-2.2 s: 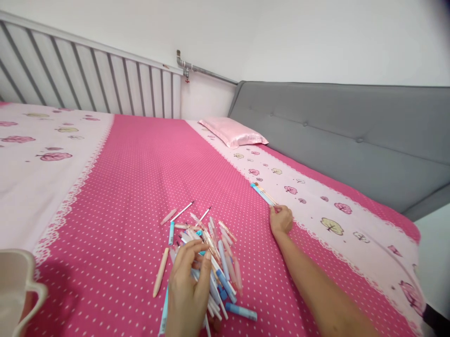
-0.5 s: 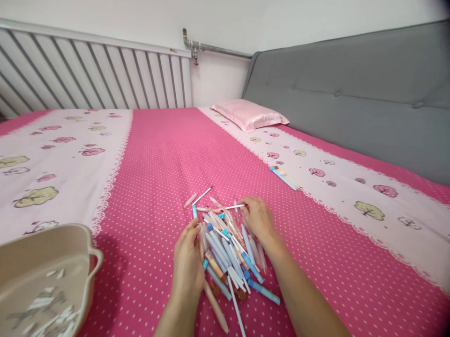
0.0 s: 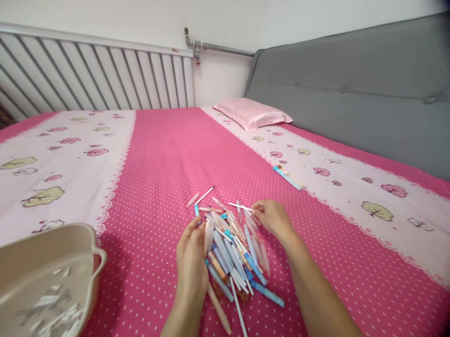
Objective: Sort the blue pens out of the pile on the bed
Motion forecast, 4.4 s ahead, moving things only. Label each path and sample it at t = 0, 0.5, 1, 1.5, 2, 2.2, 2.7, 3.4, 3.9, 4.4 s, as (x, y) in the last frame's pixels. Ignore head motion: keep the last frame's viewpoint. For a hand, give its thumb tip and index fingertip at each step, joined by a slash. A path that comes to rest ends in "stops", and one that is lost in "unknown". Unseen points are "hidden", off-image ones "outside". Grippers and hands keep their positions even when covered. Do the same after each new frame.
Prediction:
pale blue pen barrel: hidden hidden hidden (215, 232) (220, 231) (230, 225) (232, 227) (235, 228) (237, 227) (230, 225)
white pen refill: (241, 207) (244, 208) (244, 206) (244, 200) (253, 184) (256, 183) (263, 183) (251, 190) (247, 195) (229, 211)
translucent pink pen barrel: (209, 235) (199, 234) (187, 233) stops
left hand: (205, 226)/(201, 218) (208, 229)/(203, 219) (227, 245)/(216, 257) (222, 227)/(217, 233) (220, 223)/(219, 229) (235, 230)/(227, 231) (235, 230)/(239, 221) (237, 232)/(241, 220) (239, 234)/(243, 221) (234, 230)/(235, 221)
right hand: (255, 211)/(251, 211) (256, 215)/(256, 222) (258, 212)/(256, 218) (258, 207)/(254, 209) (247, 197)/(252, 204) (246, 196)/(249, 201) (254, 199)/(283, 156) (248, 210)/(258, 162) (249, 211)/(244, 172) (251, 209)/(233, 185)

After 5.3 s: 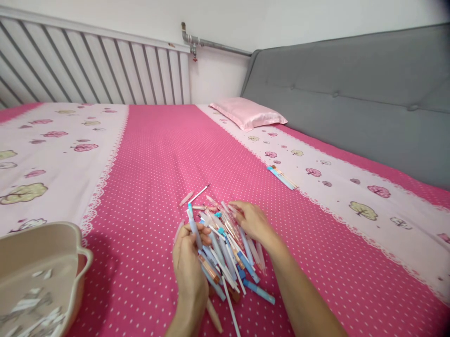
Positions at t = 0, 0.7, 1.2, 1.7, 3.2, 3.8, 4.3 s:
pale blue pen barrel: (195, 233) (195, 233) (195, 233) (195, 233) (175, 232) (176, 231) (178, 230)
turquoise pen topper: (219, 214) (219, 214) (221, 216) (230, 206) hidden hidden hidden
right hand: (238, 212)/(229, 203) (227, 217)/(217, 207) (226, 218)/(220, 214) (235, 209)/(231, 206) (229, 232)/(231, 232) (206, 250)/(210, 251) (215, 256)/(216, 254)

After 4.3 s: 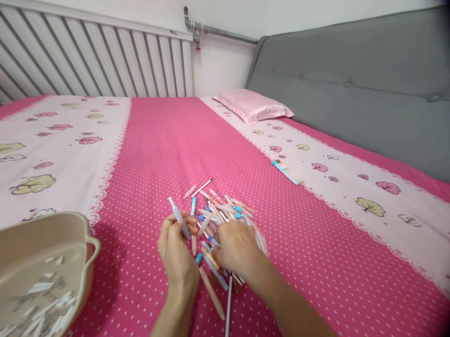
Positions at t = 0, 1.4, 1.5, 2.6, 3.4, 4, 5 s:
pale blue pen barrel: (181, 222) (234, 223) (233, 224) (235, 239) (242, 237) stops
blue-tipped pen top section: hidden (244, 191) (241, 195) (239, 201) stops
left hand: (184, 222)/(187, 216) (234, 229)/(240, 230) (233, 228)/(239, 229) (236, 231)/(248, 230) (252, 234)/(244, 227) stops
right hand: (218, 247)/(218, 245) (243, 195)/(242, 191) (241, 198)/(240, 193) (239, 214)/(228, 199) (236, 218)/(231, 200) (240, 215)/(232, 196) (239, 215)/(234, 197)

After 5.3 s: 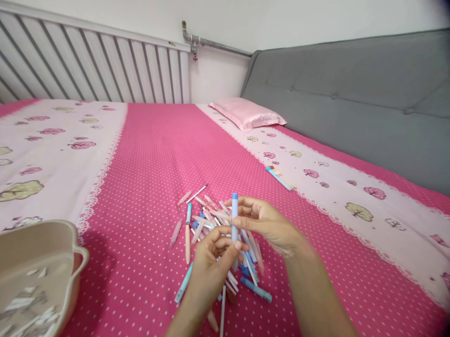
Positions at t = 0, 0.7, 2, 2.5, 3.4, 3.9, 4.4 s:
pale blue pen barrel: (235, 241) (232, 241) (226, 239) (223, 234) (227, 235) stops
blue-tipped pen top section: (235, 208) (230, 209) (224, 209) (220, 208) (233, 215) stops
turquoise pen topper: hidden hidden hidden (232, 221) (249, 194) (241, 199) (235, 200)
left hand: (243, 240)/(239, 234) (241, 236)/(236, 237) (231, 231)/(230, 227) (230, 230)/(225, 228) (232, 236)/(229, 229) stops
right hand: (232, 222)/(227, 205) (229, 227)/(223, 209) (226, 225)/(218, 205) (235, 224)/(229, 217) (250, 199)/(248, 185) (241, 205)/(237, 193) (242, 203)/(235, 193)

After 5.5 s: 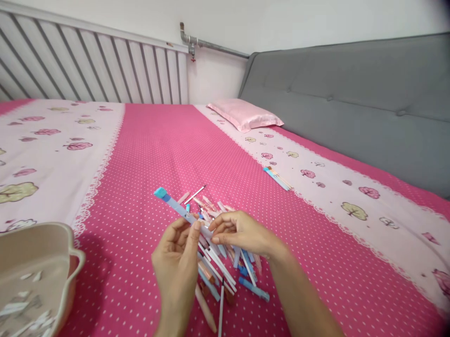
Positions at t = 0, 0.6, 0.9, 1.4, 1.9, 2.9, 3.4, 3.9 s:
pale blue pen barrel: (202, 229) (211, 204) (256, 184) (279, 182) stops
blue-tipped pen top section: (176, 206) (191, 183) (251, 165) (272, 171) (270, 173) stops
turquoise pen topper: (160, 193) (178, 170) (249, 156) (270, 164) (264, 168) stops
right hand: (211, 242)/(209, 234) (221, 216)/(220, 215) (259, 192)/(257, 192) (284, 191)/(282, 191) (282, 190)/(281, 191) (283, 190)/(284, 188) (296, 221)/(299, 217) (346, 280)/(346, 258)

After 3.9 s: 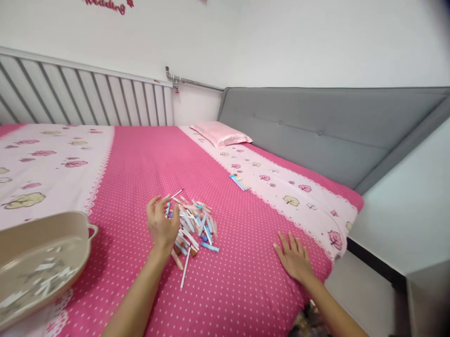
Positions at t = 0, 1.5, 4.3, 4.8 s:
left hand: (176, 205)/(170, 200) outside outside (152, 248)/(151, 238)

